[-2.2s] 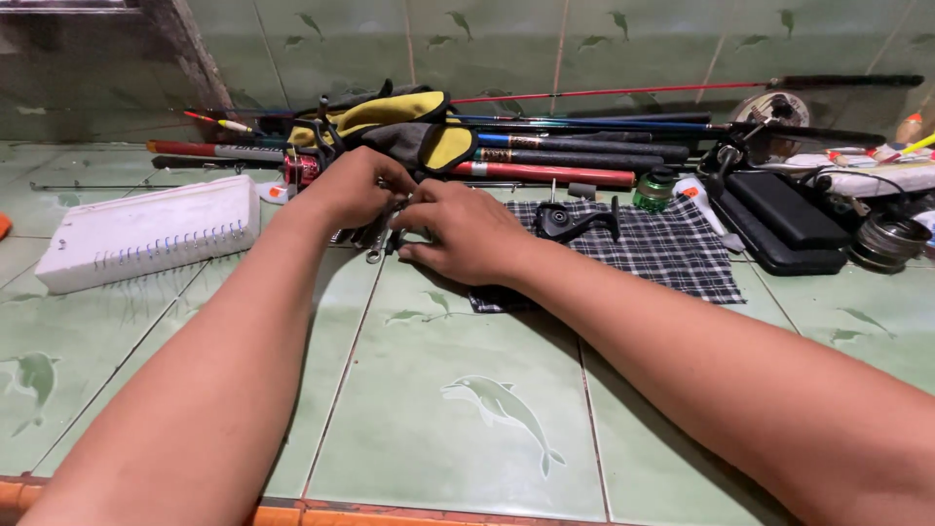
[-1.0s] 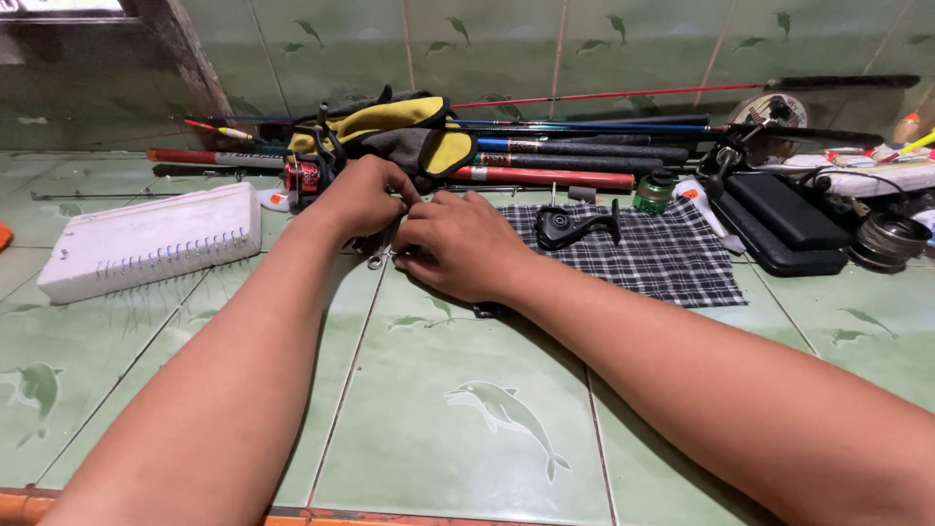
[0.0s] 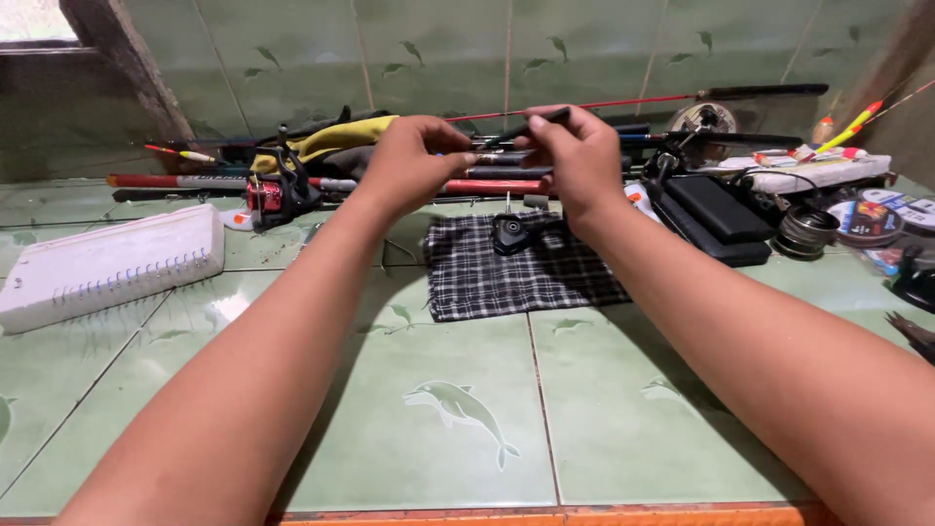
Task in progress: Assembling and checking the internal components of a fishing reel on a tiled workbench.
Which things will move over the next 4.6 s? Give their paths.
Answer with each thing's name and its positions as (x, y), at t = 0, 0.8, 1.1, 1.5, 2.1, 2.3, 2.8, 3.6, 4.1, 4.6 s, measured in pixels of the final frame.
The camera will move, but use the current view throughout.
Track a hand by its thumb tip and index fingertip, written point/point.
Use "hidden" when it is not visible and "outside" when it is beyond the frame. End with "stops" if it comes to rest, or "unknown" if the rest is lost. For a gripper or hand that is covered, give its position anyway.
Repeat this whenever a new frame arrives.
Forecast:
black fishing reel body: (517, 232) (513, 194) (522, 178) (474, 203) (487, 196) (489, 195) stops
small black screwdriver: (526, 129) (566, 163) (576, 153) (538, 178) (533, 204) (535, 205) (536, 193) stops
left hand: (465, 162)/(473, 142) (531, 214)/(504, 176) (550, 195)/(527, 167) (468, 182)/(469, 172) (494, 212)/(487, 175) (500, 212)/(491, 175) (515, 208)/(503, 166) (520, 210)/(517, 165) stops
right hand: (532, 121)/(525, 110) (573, 173)/(582, 162) (582, 166)/(588, 153) (548, 191)/(543, 174) (539, 210)/(528, 199) (538, 212)/(528, 199) (536, 197)/(528, 192) (539, 195)/(528, 180) (542, 189)/(533, 190) (544, 188)/(544, 217)

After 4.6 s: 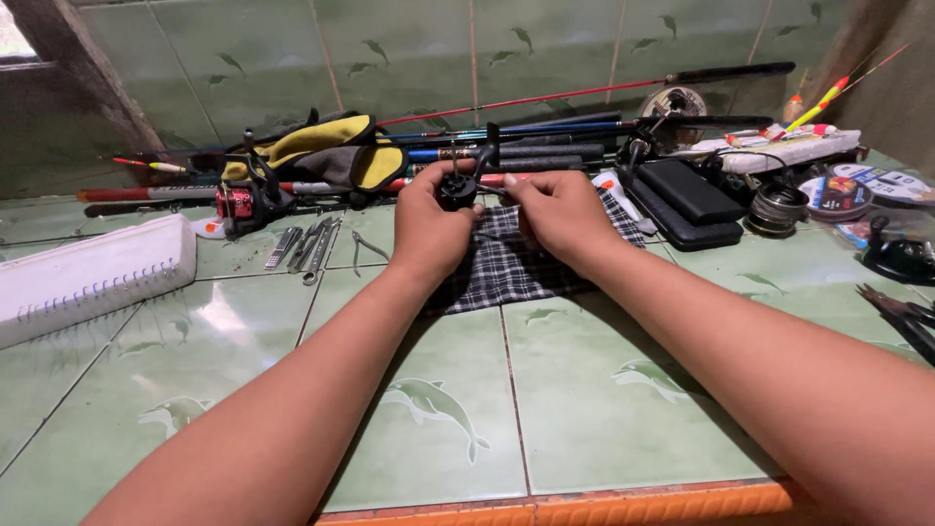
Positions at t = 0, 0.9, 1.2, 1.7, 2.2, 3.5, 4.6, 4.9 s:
black fishing reel body: (459, 188) (460, 188) (460, 186) (460, 187) (462, 187) (436, 186) (451, 203) (451, 193)
left hand: (482, 207)/(474, 161) (479, 209)/(474, 162) (479, 209)/(474, 160) (478, 208)/(473, 160) (480, 208)/(475, 161) (450, 196)/(420, 170) (461, 217)/(433, 191) (465, 207)/(440, 182)
right hand: (507, 183)/(509, 214) (500, 211)/(508, 186) (509, 184)/(511, 201) (511, 180)/(505, 192) (505, 187)/(501, 185) (520, 221)/(517, 214) (487, 232)/(498, 230) (493, 210)/(505, 210)

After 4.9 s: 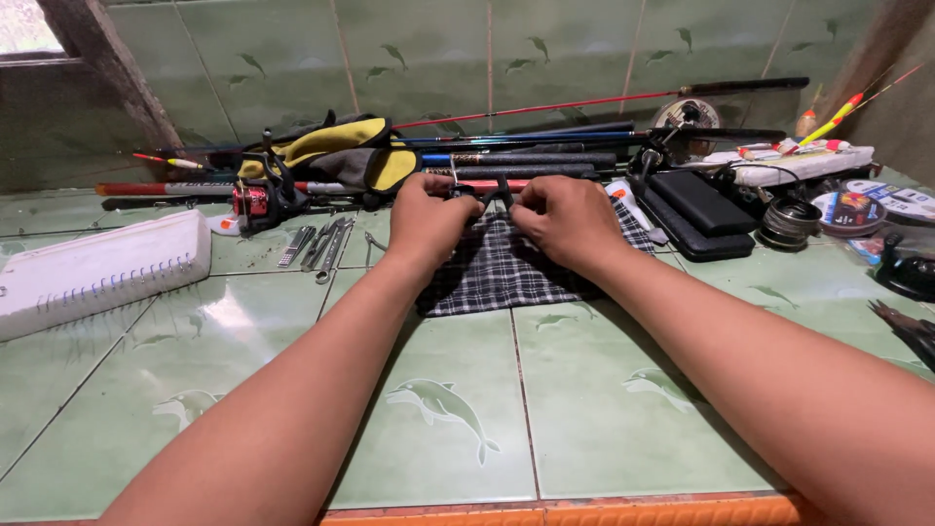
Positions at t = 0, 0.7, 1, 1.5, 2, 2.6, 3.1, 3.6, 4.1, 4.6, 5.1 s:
black fishing reel body: (467, 194) (503, 232) stops
left hand: (481, 208)/(456, 183) (505, 193)/(507, 185) (507, 187)/(507, 180) (509, 192)/(507, 187) (503, 190)/(514, 183) (517, 189)/(513, 182) (539, 173)/(541, 168) (739, 166)/(739, 163) outside outside outside
right hand: (508, 212)/(520, 212) (515, 187)/(509, 185) (511, 186)/(507, 180) (514, 187)/(511, 176) (517, 185)/(515, 177) (517, 194)/(514, 190) (550, 174)/(544, 172) (742, 174)/(740, 168) outside outside outside

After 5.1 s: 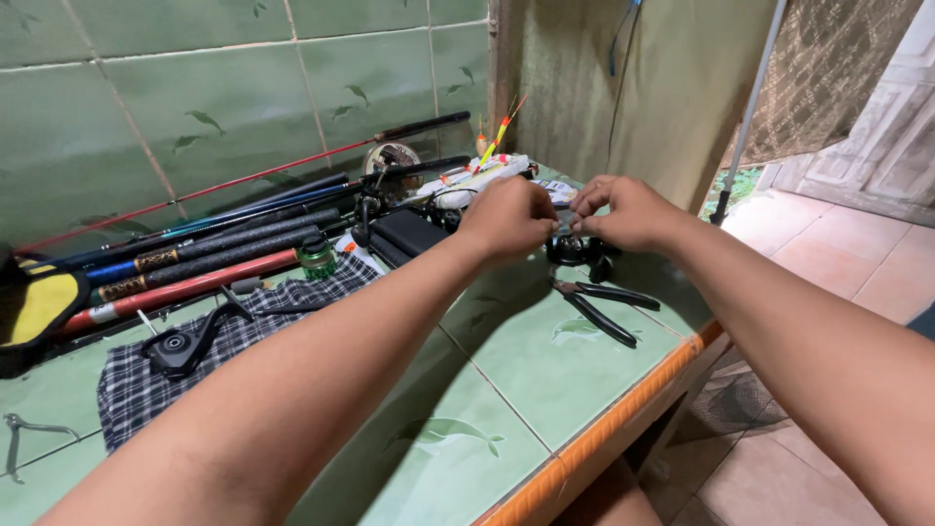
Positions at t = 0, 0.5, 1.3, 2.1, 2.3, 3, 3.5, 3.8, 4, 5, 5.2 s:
black fishing reel body: (181, 348) (181, 348) (181, 348) (181, 348) (116, 352) (96, 290) (91, 295) (48, 284) (35, 281) (70, 294) (83, 292)
small black screwdriver: (294, 308) hidden hidden (168, 287) (168, 296) (176, 279) (175, 279) (141, 277) (126, 274) (106, 290) (87, 295)
left hand: (549, 225)/(552, 223) (449, 215)/(450, 215) (209, 321)/(215, 313) (39, 339)/(53, 342) (41, 335)/(50, 365) (90, 307)/(60, 291) (38, 287)/(64, 295) (46, 292)/(19, 284) (36, 292)/(8, 277) (78, 312)/(34, 283) (81, 312)/(43, 284)
right hand: (578, 227)/(575, 226) (490, 183)/(482, 175) (237, 314)/(241, 308) (167, 292)/(177, 291) (160, 319)/(156, 291) (158, 294)/(168, 291) (162, 292)/(168, 293) (141, 290)/(154, 297) (136, 287)/(132, 287) (119, 297)/(109, 306) (94, 293)/(101, 326)

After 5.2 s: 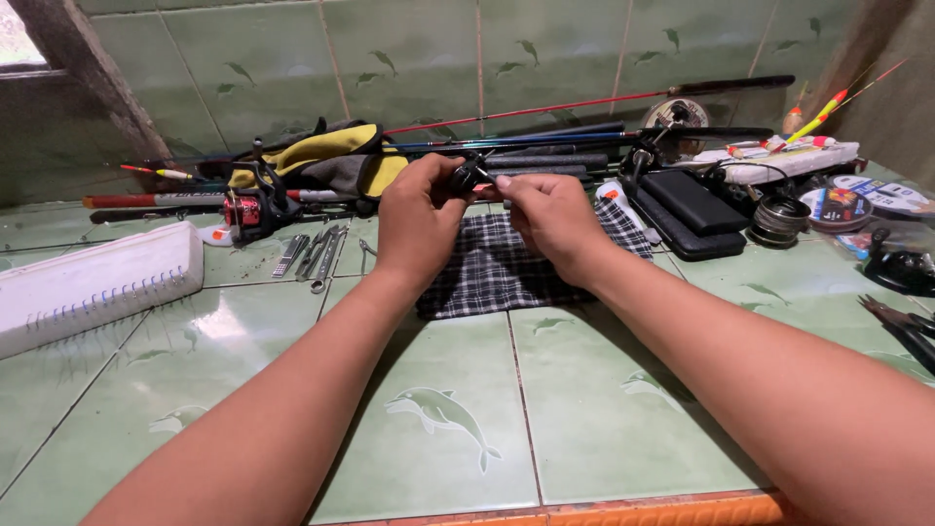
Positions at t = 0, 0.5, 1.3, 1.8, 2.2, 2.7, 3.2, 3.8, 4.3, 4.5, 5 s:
small black screwdriver: (489, 178) (495, 173) (495, 174) (512, 184) (494, 176) (510, 186) (506, 183) stops
left hand: (474, 191)/(464, 161) (481, 195)/(471, 167) (476, 195)/(469, 169) (480, 197)/(468, 169) (479, 199)/(469, 170) (480, 199)/(467, 170) (476, 201)/(467, 172) (471, 201)/(466, 170) (469, 204)/(469, 170) (466, 204)/(470, 169) (479, 203)/(481, 170)
right hand: (497, 177)/(494, 205) (497, 178)/(483, 170) (511, 174)/(506, 193) (496, 191)/(503, 176) (503, 177)/(499, 183) (492, 191)/(505, 176) (488, 193)/(498, 179) (490, 195)/(502, 181) (491, 190)/(500, 181) (504, 181)/(500, 192) (500, 181)/(501, 173)

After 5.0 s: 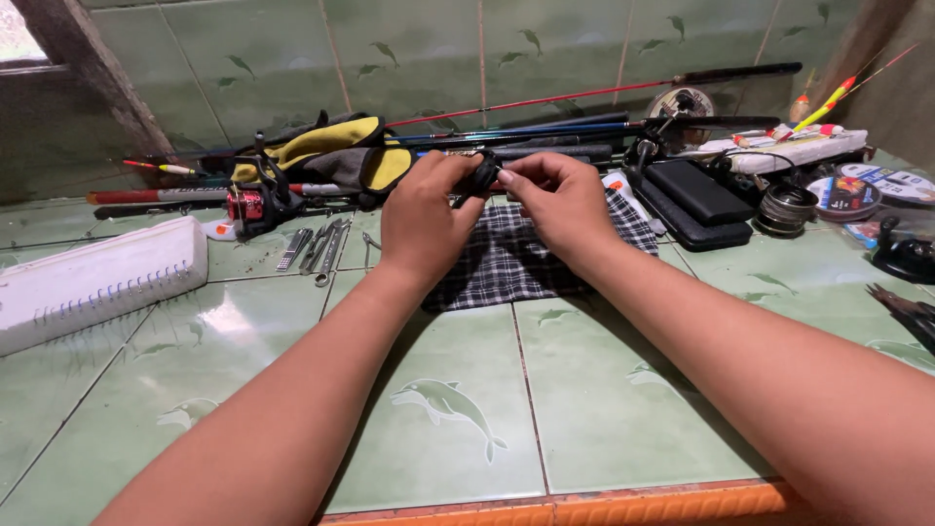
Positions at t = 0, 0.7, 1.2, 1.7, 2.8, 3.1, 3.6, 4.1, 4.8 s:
black fishing reel body: (481, 174) (488, 176) (458, 167) (438, 179) hidden hidden hidden hidden hidden
left hand: (479, 195)/(481, 161) (489, 196)/(493, 159) (469, 183)/(454, 157) (458, 189)/(442, 163) (487, 186)/(483, 183) (478, 179)/(474, 179) (473, 176)/(471, 176) (473, 177)/(484, 173) (493, 178)/(490, 172)
right hand: (500, 172)/(501, 165) (509, 171)/(507, 164) (526, 164)/(520, 161) (525, 166)/(519, 165) (497, 180)/(496, 178) (512, 180)/(512, 174) (497, 183)/(490, 166) (493, 182)/(486, 160) (500, 177)/(492, 164)

